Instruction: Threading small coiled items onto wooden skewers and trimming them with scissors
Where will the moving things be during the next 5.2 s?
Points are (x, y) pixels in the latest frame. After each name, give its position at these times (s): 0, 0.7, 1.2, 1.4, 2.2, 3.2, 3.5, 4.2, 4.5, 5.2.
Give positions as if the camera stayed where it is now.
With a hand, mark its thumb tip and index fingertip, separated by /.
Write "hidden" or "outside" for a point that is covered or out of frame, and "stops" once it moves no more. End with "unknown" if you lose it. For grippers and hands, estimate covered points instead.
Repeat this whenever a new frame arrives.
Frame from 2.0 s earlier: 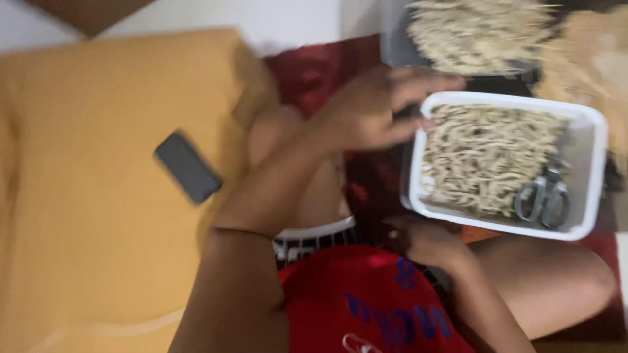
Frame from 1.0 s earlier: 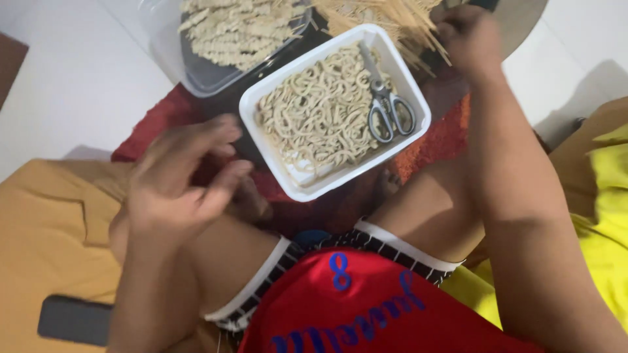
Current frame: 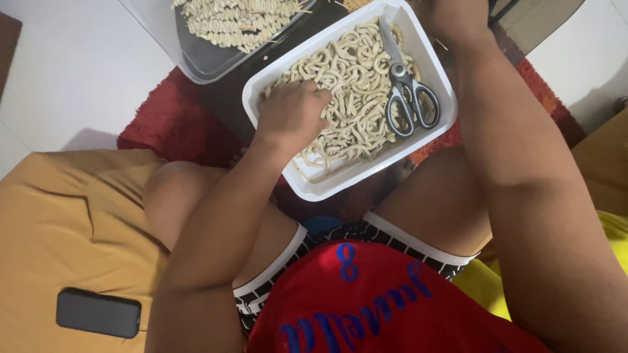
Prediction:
wooden skewer: hidden hidden (333, 91) (325, 94) (370, 71) (383, 114) (379, 113) hidden hidden (390, 52)
pale coiled strand: hidden (322, 86) (331, 97) (332, 98) (378, 86) (388, 116) (384, 114) (377, 53) (299, 18) (314, 67)
left hand: (323, 125)/(323, 108) (324, 87)/(327, 76) (324, 92)/(332, 88) (324, 88)/(329, 94) (306, 61)/(301, 62) (359, 43)/(384, 24) (365, 27)/(360, 21) (372, 80)/(376, 66) (337, 44)/(339, 27) (315, 80)/(335, 56)

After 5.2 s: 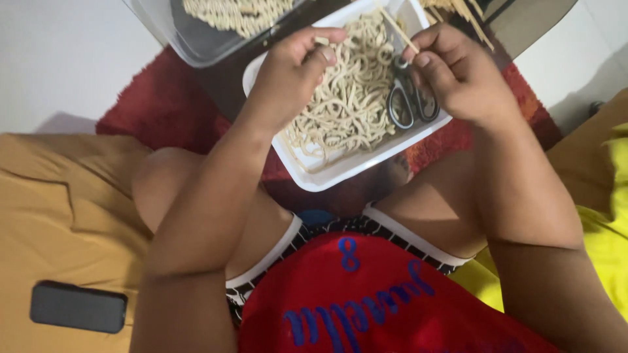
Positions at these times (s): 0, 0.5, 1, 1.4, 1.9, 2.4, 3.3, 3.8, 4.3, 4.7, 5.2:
wooden skewer: (400, 33) (378, 54) (376, 59) (369, 69) (367, 72) (365, 75) (358, 70) (357, 73) (358, 78) (357, 63) (356, 67)
pale coiled strand: (325, 44) (329, 47) (317, 56) (316, 58) (315, 59) (316, 63) (313, 59) (315, 61) (317, 65) (323, 56) (324, 59)
left hand: (325, 58)/(346, 34) (326, 73)/(345, 52) (325, 65)/(322, 31) (324, 61)/(321, 28) (323, 63)/(319, 34) (324, 64)/(321, 32) (320, 64)/(315, 29) (321, 67)/(319, 32) (323, 69)/(322, 41) (317, 53)/(322, 41) (322, 56)/(325, 45)
right hand: (420, 55)/(410, 58) (411, 79)/(390, 63) (402, 74)/(380, 59) (390, 75)/(366, 57) (386, 82)/(367, 73) (384, 83)/(372, 80) (395, 87)/(365, 68) (388, 85)/(354, 69) (382, 94)/(352, 80) (390, 85)/(362, 65) (387, 90)/(362, 75)

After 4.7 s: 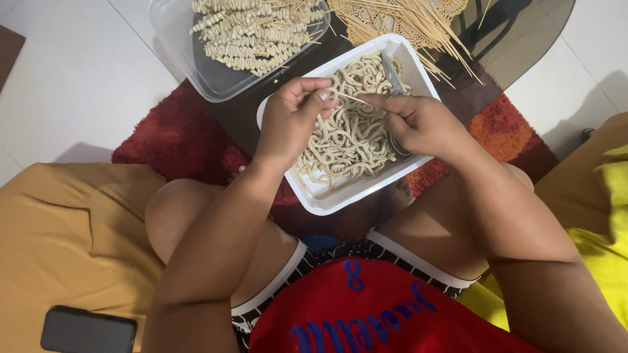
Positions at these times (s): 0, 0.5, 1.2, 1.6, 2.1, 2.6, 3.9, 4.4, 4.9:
wooden skewer: (359, 100) (358, 104) (364, 93) (363, 100) (351, 112) hidden (358, 109) (359, 107) (360, 117)
pale coiled strand: (329, 94) (330, 97) (342, 87) (344, 102) (341, 109) hidden (348, 105) (361, 107) (353, 119)
left hand: (323, 92)/(328, 82) (328, 95)/(331, 85) (337, 98)/(336, 82) (334, 109)/(338, 96) (331, 119)/(337, 94) (329, 127)/(345, 110) (345, 107)/(337, 83) (341, 115)/(345, 85) (335, 124)/(345, 95)
right hand: (389, 119)/(364, 101) (387, 123)/(364, 110) (383, 115)/(359, 96) (398, 112)/(373, 97) (394, 119)/(365, 108) (384, 135)/(360, 125) (387, 123)/(361, 108) (404, 117)/(376, 105) (394, 121)/(367, 113)

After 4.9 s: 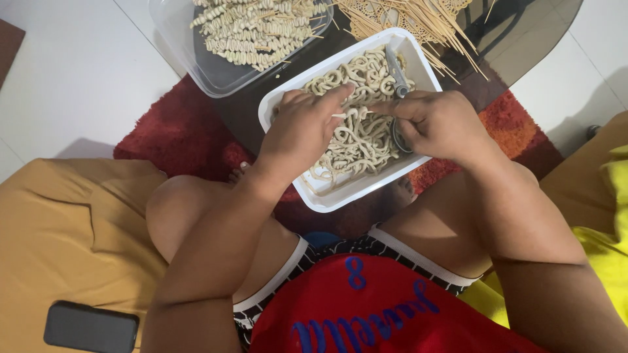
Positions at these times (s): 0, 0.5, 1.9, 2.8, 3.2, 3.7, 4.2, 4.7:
wooden skewer: (363, 113) hidden (362, 128) (367, 105) (365, 107) (378, 93) (374, 100) (368, 98)
pale coiled strand: (356, 115) hidden (348, 131) (350, 104) (349, 103) (360, 87) (358, 92) (335, 95)
left hand: (337, 121)/(348, 91) (337, 126)/(359, 100) (337, 127)/(351, 106) (336, 100)/(338, 87) (337, 101)/(332, 77) (345, 111)/(342, 72) (341, 107)/(344, 75) (333, 104)/(347, 94)
right hand: (398, 118)/(370, 109) (389, 142)/(376, 134) (388, 133)/(362, 127) (394, 118)/(368, 108) (389, 121)/(364, 108) (397, 106)/(379, 93) (391, 111)/(380, 113) (441, 80)/(428, 83)

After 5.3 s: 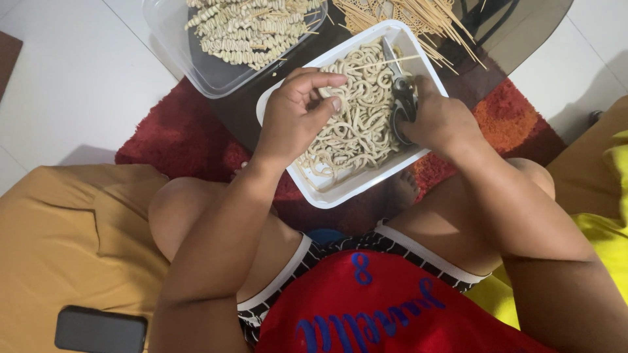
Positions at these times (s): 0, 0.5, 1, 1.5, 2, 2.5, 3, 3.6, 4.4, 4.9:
wooden skewer: (379, 64) (370, 63) (371, 80) (369, 63) (375, 59) (377, 60) (381, 56) (385, 48) stops
gray and black scissors: (402, 90) (445, 111) (442, 106) (447, 81) (414, 114) (409, 116) (408, 117) (405, 119) (403, 121) (418, 96)
left hand: (335, 103)/(343, 80) (333, 100)/(340, 80) (329, 99)/(344, 89) (322, 93)/(338, 79) (334, 107)/(348, 82) stops
right hand: (400, 131)/(416, 91) (482, 138)/(454, 108) (470, 131)/(453, 103) (466, 116)/(462, 73) (449, 141)/(426, 104) (445, 140)/(420, 107) (445, 140)/(422, 108) (440, 143)/(419, 109) (435, 146)/(415, 113) (443, 125)/(431, 94)

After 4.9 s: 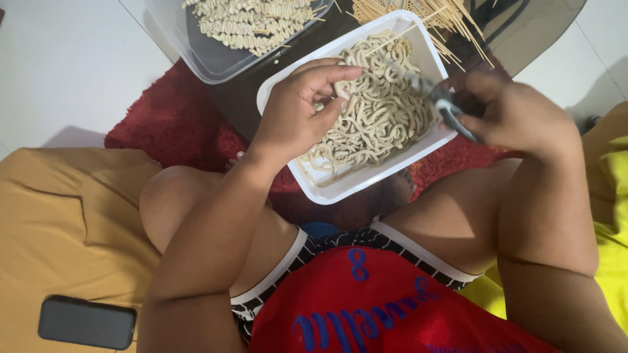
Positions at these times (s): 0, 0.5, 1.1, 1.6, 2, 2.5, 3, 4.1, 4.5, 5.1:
wooden skewer: (400, 34) (378, 38) (351, 42) (356, 21) (351, 21) (351, 21) (356, 24) (381, 133) (387, 118) (415, 130)
gray and black scissors: (432, 93) (416, 105) (405, 117) (398, 116) (398, 113) (394, 115) (394, 116) (406, 93) stops
pale coiled strand: (349, 71) (340, 67) (342, 63) (340, 52) (339, 50) (336, 47) (340, 49) (366, 107) (374, 108) (403, 132)
left hand: (340, 103)/(357, 73) (338, 97)/(348, 65) (344, 97)/(348, 60) (341, 94)/(342, 54) (330, 82)/(338, 54) (331, 79)/(335, 54) (338, 84)/(341, 55) (349, 101)/(357, 59) (351, 107)/(358, 63) (354, 88)/(368, 71)
right hand: (451, 124)/(440, 91) (442, 143)/(430, 104) (435, 147)/(413, 114) (430, 149)/(408, 115) (430, 146)/(409, 113) (425, 154)/(406, 115) (418, 153)/(405, 112) (411, 102)/(405, 87) (385, 134)/(378, 133) (425, 137)/(417, 133)

